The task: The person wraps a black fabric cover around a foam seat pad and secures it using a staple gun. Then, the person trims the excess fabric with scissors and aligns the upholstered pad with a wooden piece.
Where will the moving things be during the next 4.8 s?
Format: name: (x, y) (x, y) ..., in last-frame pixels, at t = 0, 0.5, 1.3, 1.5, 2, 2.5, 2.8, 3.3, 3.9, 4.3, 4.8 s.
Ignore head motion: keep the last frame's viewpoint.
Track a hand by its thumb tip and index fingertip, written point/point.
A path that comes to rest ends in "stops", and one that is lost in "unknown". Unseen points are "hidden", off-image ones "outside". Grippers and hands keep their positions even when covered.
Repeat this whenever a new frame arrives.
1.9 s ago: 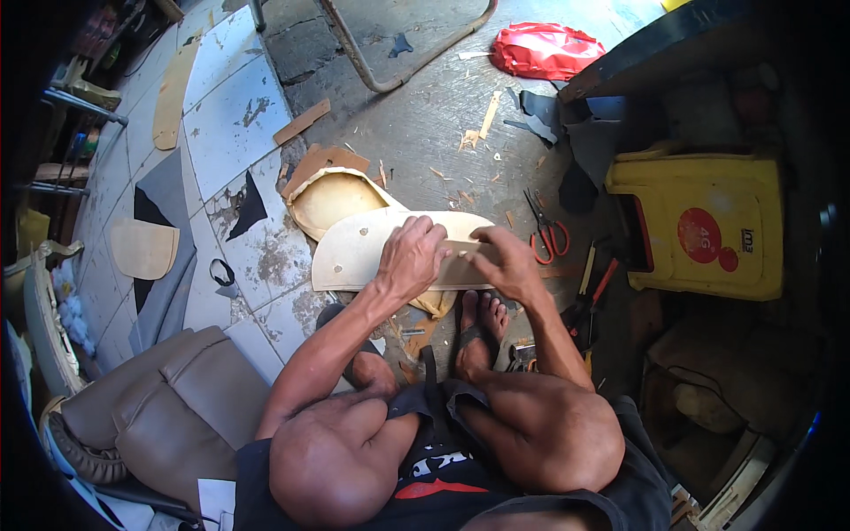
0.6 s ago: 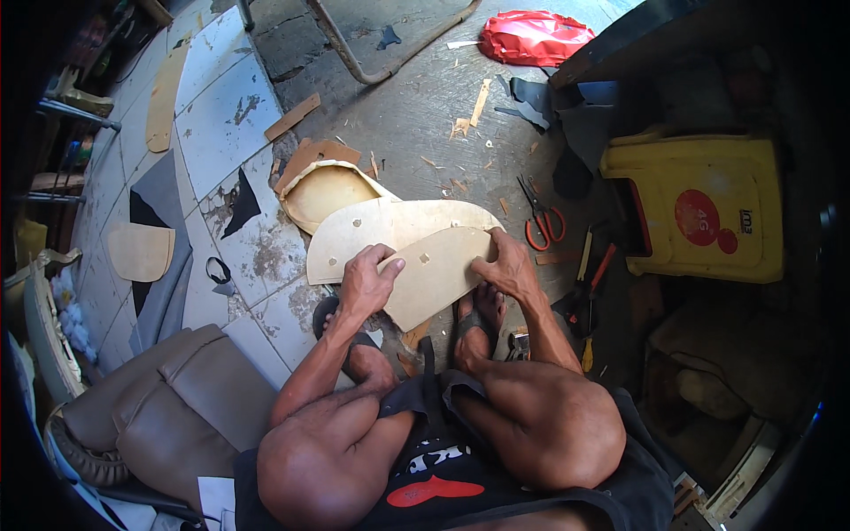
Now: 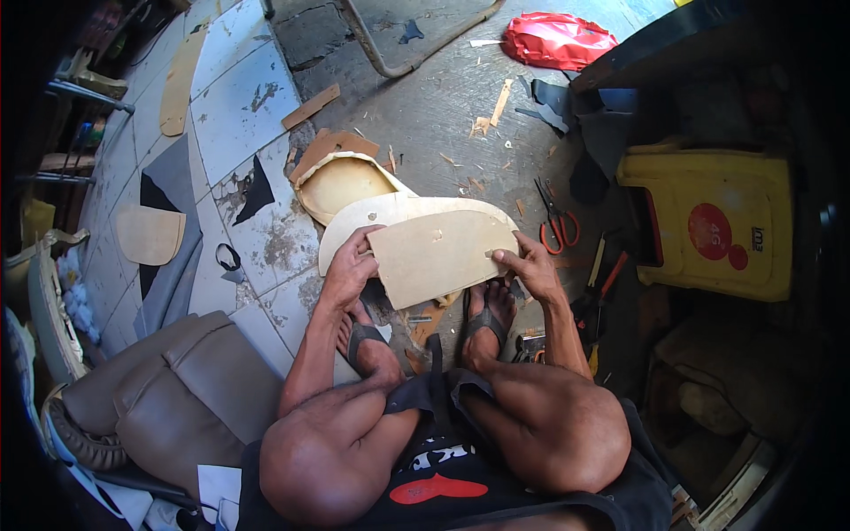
half-rounded plywood piece with two holes: (440, 255) (568, 164) (574, 158) stops
half-rounded plywood piece with two holes: (359, 219) (374, 238) (376, 245) (371, 253) (400, 260) (395, 269) (391, 218) (386, 211) (255, 236) (328, 263) (329, 236)
long rounded plywood board: (425, 206) (425, 206) (425, 206) (425, 206) (425, 206) (425, 206) (425, 206) (425, 206) (425, 206) (425, 206) (423, 238)
left hand: (382, 258)/(386, 231) (363, 242)/(348, 217) (357, 243)/(340, 227) (354, 247)/(338, 235) (382, 240)/(375, 231) (386, 235)/(377, 229) (359, 218)/(351, 215) (348, 216)/(339, 215) (230, 244)/(231, 244) (293, 244)/(295, 245) (327, 182)/(301, 158)
right hand: (497, 252)/(494, 241) (570, 221)/(579, 215) (479, 264)/(467, 244) (492, 250)/(485, 230) (424, 236)/(436, 205) (428, 238)/(444, 199) (409, 255)/(460, 193) (402, 240)/(444, 177) (384, 262)/(377, 242) (424, 251)/(421, 239) (474, 213)/(486, 194)

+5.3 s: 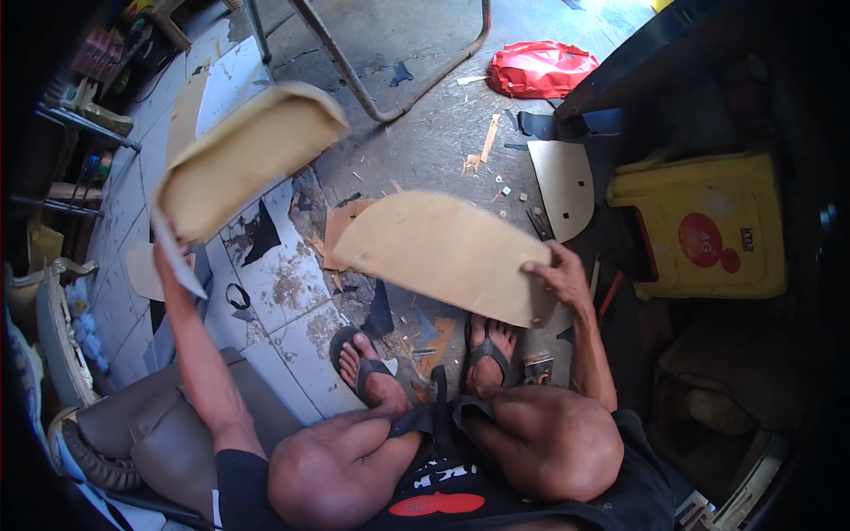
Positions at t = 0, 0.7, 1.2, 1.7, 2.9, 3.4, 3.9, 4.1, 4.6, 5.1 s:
half-rounded plywood piece with two holes: (178, 255) (231, 271) (252, 292) (408, 265) (396, 267) stops
long rounded plywood board: (444, 255) (427, 246) (426, 257) (472, 259) stops
yellowish foam seat pad: (246, 157) (171, 268) stops
left hand: (165, 228)/(171, 222) (221, 270)/(223, 261) (241, 259)/(234, 250) (347, 218)/(346, 214) (371, 300)/(358, 263) (366, 303)/(357, 270) stops
right hand: (520, 264)/(527, 252) (498, 242)/(513, 238) (472, 229)/(482, 204) (455, 254)/(454, 248) (431, 272)/(433, 237) (427, 285)/(425, 244) (428, 300)/(419, 257) (429, 301)/(419, 259) (427, 299)/(420, 257) (432, 298)/(427, 259)

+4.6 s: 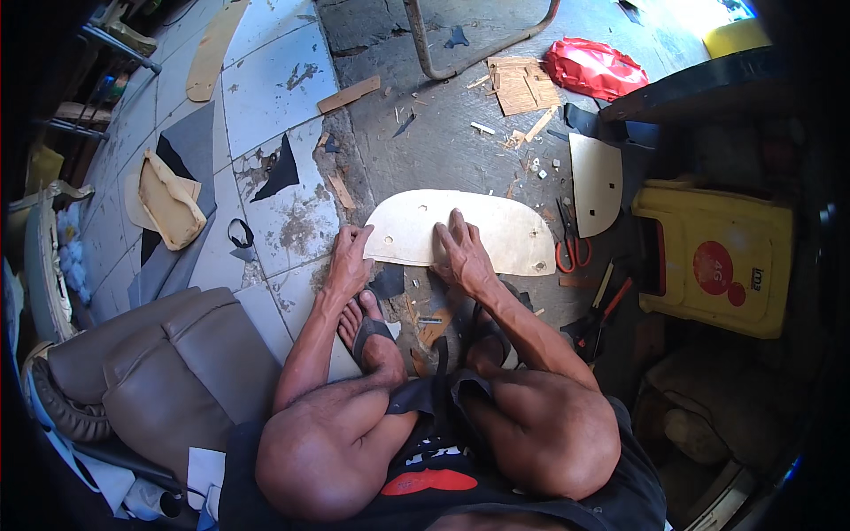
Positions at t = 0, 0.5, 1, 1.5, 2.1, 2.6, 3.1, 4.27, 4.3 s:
half-rounded plywood piece with two holes: (595, 181) (595, 181) (595, 181) (595, 181) (595, 181) (595, 181) (594, 178) (499, 232) (498, 233)
left hand: (369, 262)/(369, 228) (373, 263)/(373, 228) (371, 265)/(374, 230) (422, 279)/(430, 249) (414, 284)/(428, 252) (409, 279)/(419, 247) (407, 272)/(419, 241) (401, 267)/(427, 247) (400, 267)/(427, 248)
right hand: (437, 268)/(438, 223) (443, 267)/(445, 227) (443, 268)/(444, 229) (449, 266)/(447, 229) (445, 269)/(444, 231) (555, 202)/(580, 199) (606, 202)/(636, 206) (540, 221)/(537, 206) (541, 223)/(537, 207)

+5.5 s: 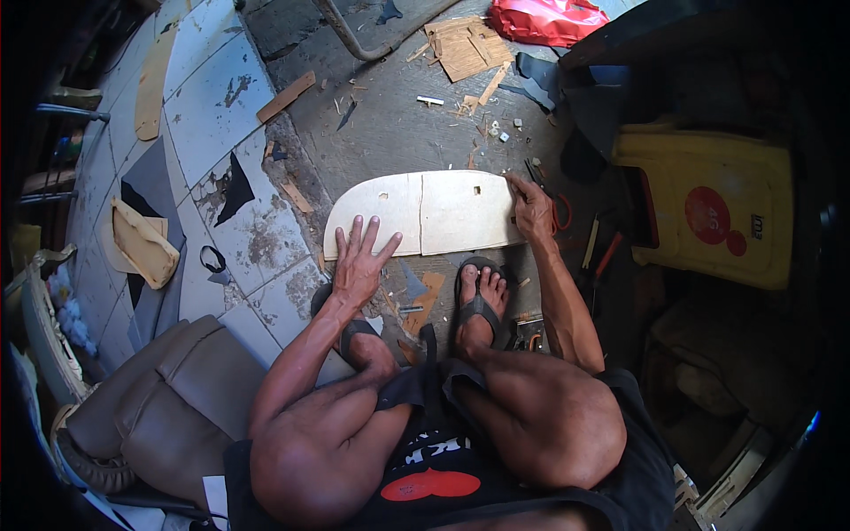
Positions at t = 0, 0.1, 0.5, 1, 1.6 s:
left hand: (376, 259)/(399, 236) (377, 258)/(400, 235) (373, 260)/(398, 236) (385, 273)/(390, 209) (376, 267)/(392, 206)
right hand: (517, 190)/(513, 179) (518, 190)/(512, 177) (519, 195)/(511, 175) (485, 223)/(498, 182) (478, 256)/(491, 194)

